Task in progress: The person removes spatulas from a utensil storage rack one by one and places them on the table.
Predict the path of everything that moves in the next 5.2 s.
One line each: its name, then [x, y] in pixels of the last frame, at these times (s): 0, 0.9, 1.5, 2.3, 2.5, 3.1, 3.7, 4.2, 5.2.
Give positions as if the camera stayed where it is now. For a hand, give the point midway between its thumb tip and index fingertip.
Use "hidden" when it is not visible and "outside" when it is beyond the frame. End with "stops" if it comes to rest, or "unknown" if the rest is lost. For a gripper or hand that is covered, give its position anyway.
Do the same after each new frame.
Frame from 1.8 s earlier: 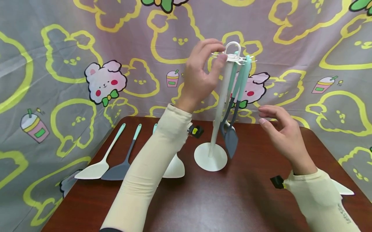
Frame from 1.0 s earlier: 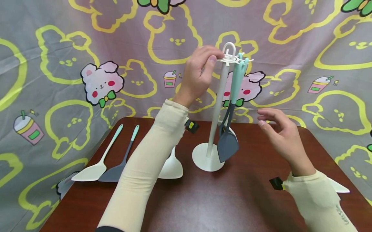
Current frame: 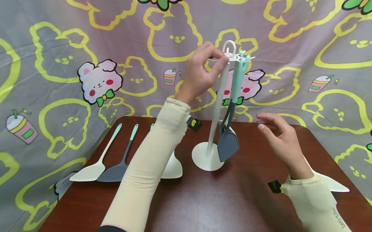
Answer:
gray spatula with mint handle: [231, 113] [231, 113] [231, 113] [231, 113] [231, 113] [231, 113] [231, 113] [225, 111] [223, 111]
right hand: [259, 121] [257, 122] [253, 123] [253, 122] [253, 121] [246, 114] [232, 105] [228, 105] [223, 110]

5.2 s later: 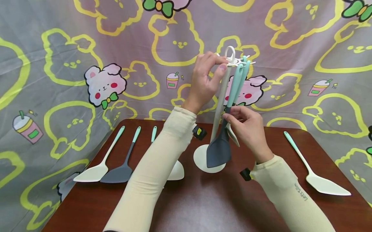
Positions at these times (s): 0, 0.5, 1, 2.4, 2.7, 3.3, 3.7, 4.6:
gray spatula with mint handle: [227, 114] [231, 113] [232, 113] [241, 114] [244, 114] [253, 114] [267, 115] [268, 121]
right hand: [226, 113] [229, 112] [230, 111] [239, 113] [243, 112] [252, 113] [266, 112] [268, 115]

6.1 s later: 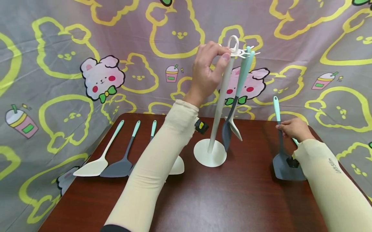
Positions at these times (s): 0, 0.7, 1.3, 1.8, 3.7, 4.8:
gray spatula with mint handle: [280, 133] [280, 143] [283, 149] [286, 152] hidden [291, 144]
right hand: [279, 128] [279, 138] [282, 145] [286, 148] unknown

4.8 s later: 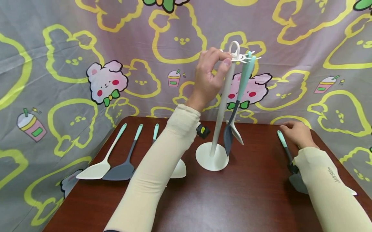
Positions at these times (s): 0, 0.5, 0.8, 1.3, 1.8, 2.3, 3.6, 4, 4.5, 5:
gray spatula with mint handle: [234, 113] [234, 113] [234, 113] [234, 113] [234, 113] [234, 113] [237, 113] [239, 114] [241, 114] [243, 114]
right hand: [283, 126] [272, 112] [264, 104] [250, 96] [246, 93] [240, 97] [237, 101] [238, 104] stops

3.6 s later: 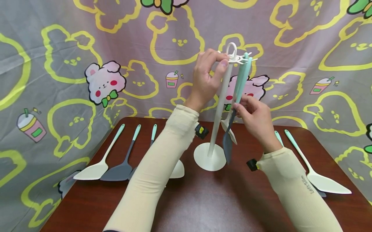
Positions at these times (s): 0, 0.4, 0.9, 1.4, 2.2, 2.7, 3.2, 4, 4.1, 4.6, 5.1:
gray spatula with mint handle: [234, 113] [236, 115] [238, 114] [239, 114] [243, 113] [244, 113] [245, 113] [248, 111] [249, 111] [254, 110] [265, 110]
right hand: [234, 102] [235, 104] [236, 104] [237, 103] [241, 101] [242, 101] [243, 101] [248, 101] [249, 101] [254, 101] [264, 101]

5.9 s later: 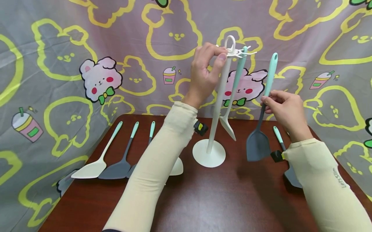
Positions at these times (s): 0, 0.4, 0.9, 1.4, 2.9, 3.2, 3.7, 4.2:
gray spatula with mint handle: [263, 108] [262, 114] [261, 126] [260, 140] [261, 155] stops
right hand: [263, 96] [260, 102] [259, 114] [257, 128] [258, 147] [258, 146] stops

